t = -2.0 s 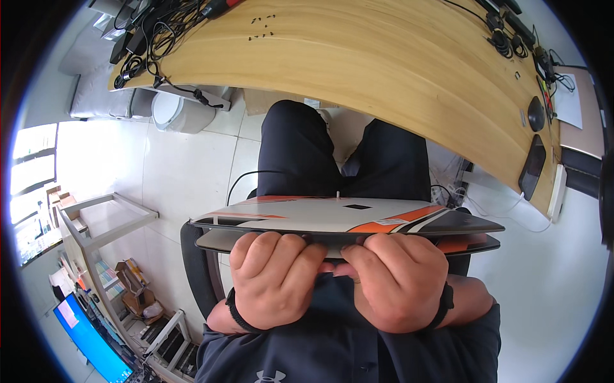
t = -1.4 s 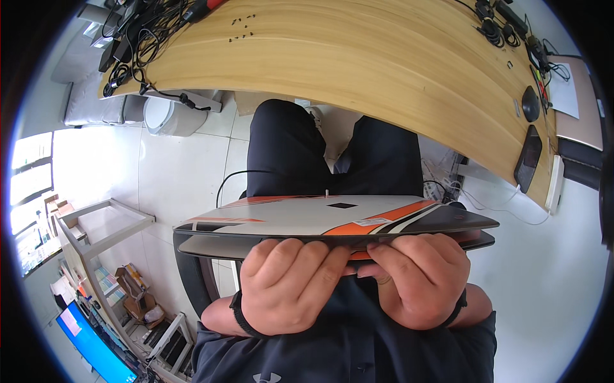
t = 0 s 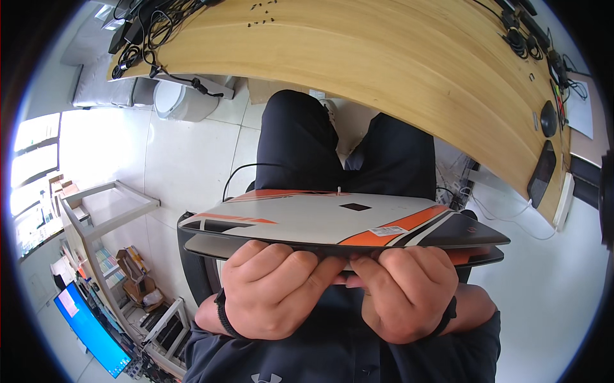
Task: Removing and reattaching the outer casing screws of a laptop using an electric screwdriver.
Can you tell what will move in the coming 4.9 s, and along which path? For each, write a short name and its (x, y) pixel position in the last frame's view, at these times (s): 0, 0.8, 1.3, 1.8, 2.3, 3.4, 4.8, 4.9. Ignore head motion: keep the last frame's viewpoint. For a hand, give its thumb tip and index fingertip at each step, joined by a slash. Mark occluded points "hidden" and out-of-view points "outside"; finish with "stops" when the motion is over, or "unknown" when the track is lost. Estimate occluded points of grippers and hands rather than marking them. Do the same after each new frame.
laptop with white and orange lid and black base: (345, 223) (359, 224) (365, 224) (370, 229) (378, 233) (440, 285) (405, 339) (410, 337)
left hand: (316, 285)/(334, 251) (365, 280)/(392, 255) (362, 279)/(386, 258) (388, 281)/(417, 257) (379, 283)/(406, 265) (421, 332)/(438, 313) (476, 310)/(468, 317) (477, 306)/(469, 312)
right hand: (366, 273)/(365, 258) (407, 267)/(420, 251) (397, 279)/(410, 255) (427, 278)/(442, 258) (459, 271)/(484, 254) (484, 318)/(512, 307) (558, 90)/(547, 94) (553, 84)/(542, 88)

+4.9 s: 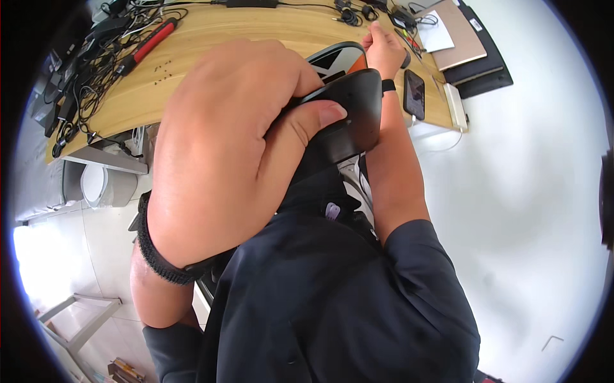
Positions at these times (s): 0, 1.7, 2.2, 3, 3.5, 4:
laptop with white and orange lid and black base: (290, 155) (208, 135) (202, 148) (184, 168) (174, 192) (205, 206)
left hand: (307, 106)/(288, 98) (119, 110)/(112, 121) (84, 131)/(92, 109) (201, 180)/(177, 168) (246, 198)/(217, 171) (285, 241)/(258, 199)

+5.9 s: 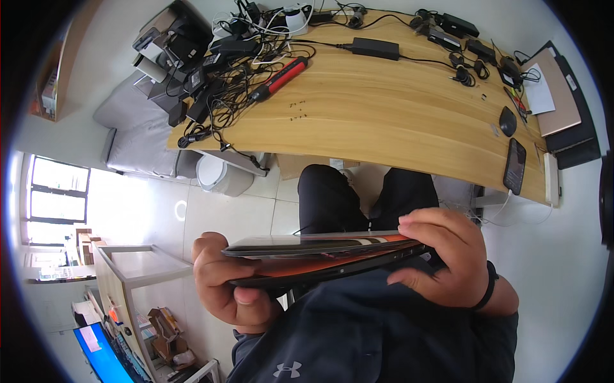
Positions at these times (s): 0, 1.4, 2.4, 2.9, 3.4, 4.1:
laptop with white and orange lid and black base: (328, 257) (353, 260) (401, 251) (420, 255) (412, 254) (423, 242)
left hand: (260, 301)/(246, 265) (226, 271)/(278, 245) (350, 286)/(291, 251) (364, 283)/(321, 244) (357, 277)/(314, 248) (358, 291)/(307, 260)
right hand: (393, 282)/(410, 232) (427, 295)/(438, 259) (472, 282)/(480, 248) (496, 269)/(454, 236) (343, 270)/(286, 233) (327, 183)/(303, 190)

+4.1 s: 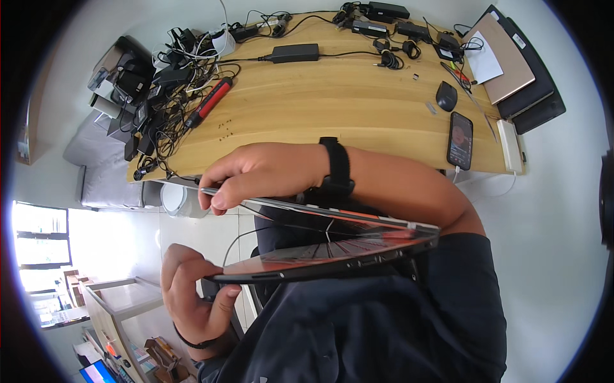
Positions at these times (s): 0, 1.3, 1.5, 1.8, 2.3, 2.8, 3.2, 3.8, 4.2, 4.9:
laptop with white and orange lid and black base: (326, 241) (300, 226) (305, 224) (315, 234) (339, 232) (344, 234) (315, 239) (238, 250) (224, 256) (219, 260)
left hand: (258, 295)/(213, 270) (315, 281)/(306, 256) (314, 285)/(306, 256) (338, 297)/(320, 255) (379, 268)/(359, 236) (366, 271)/(329, 248) (336, 281)/(264, 258) (132, 289)/(158, 269) (125, 296)/(133, 248) (115, 307)/(143, 255)
right hand: (214, 203)/(208, 210) (353, 268)/(361, 252) (373, 276)/(368, 248) (430, 263)/(427, 221) (407, 263)/(410, 217) (389, 270)/(395, 226) (363, 283)/(346, 232) (316, 272)/(298, 238) (308, 283)/(288, 246) (307, 283)/(282, 249)

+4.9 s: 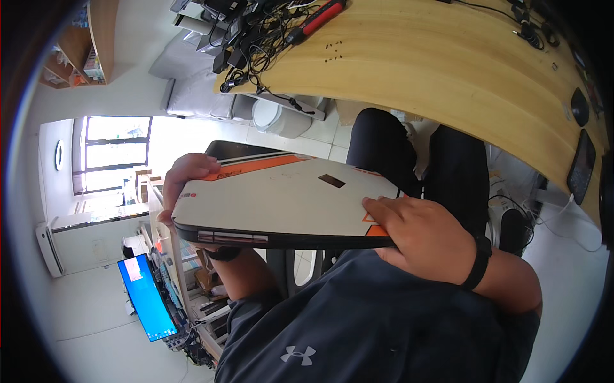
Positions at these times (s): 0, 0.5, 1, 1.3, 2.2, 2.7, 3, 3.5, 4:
laptop with white and orange lid and black base: (293, 198) (307, 224) (390, 200) (396, 190) (391, 183) (396, 178) (404, 179) (420, 181) (448, 186)
left hand: (153, 227)/(203, 172) (161, 248)/(209, 207) (283, 174)/(320, 182) (280, 194)/(316, 178) (380, 223)/(360, 185) (384, 214)/(363, 183) (382, 216)/(357, 183) (407, 229)/(383, 179) (409, 217)/(389, 177)
right hand: (383, 253)/(371, 205) (421, 254)/(423, 239) (460, 240)/(460, 220) (437, 235)/(442, 201) (406, 225)/(417, 190) (409, 217)/(421, 187) (440, 230)/(455, 190) (473, 233)/(485, 195) (508, 237)/(525, 198)

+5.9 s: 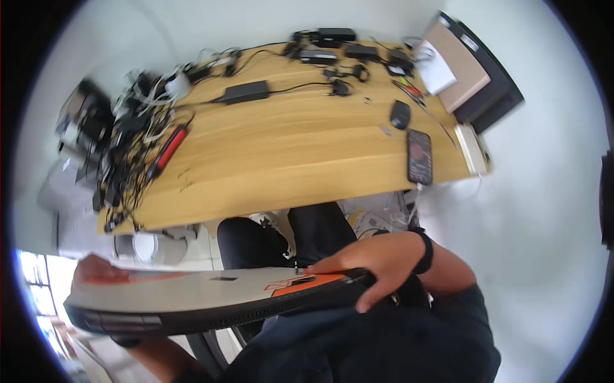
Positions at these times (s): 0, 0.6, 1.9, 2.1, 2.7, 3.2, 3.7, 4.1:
laptop with white and orange lid and black base: (221, 295) (253, 212) (298, 166) (296, 167) (292, 169) (285, 168) stops
left hand: (115, 284)/(108, 267) (197, 215)/(134, 125) (229, 226)/(241, 210) (214, 218)/(238, 211) (215, 227)/(212, 227) (200, 229)/(195, 227) (153, 165)/(146, 162) (169, 164)/(159, 156)
right hand: (358, 309)/(312, 266) (278, 276)/(271, 251) (327, 186)/(325, 176) (320, 200)/(314, 194) (353, 216)/(345, 213) (386, 179)/(378, 182) (380, 186)/(374, 189) (371, 207)/(367, 209)

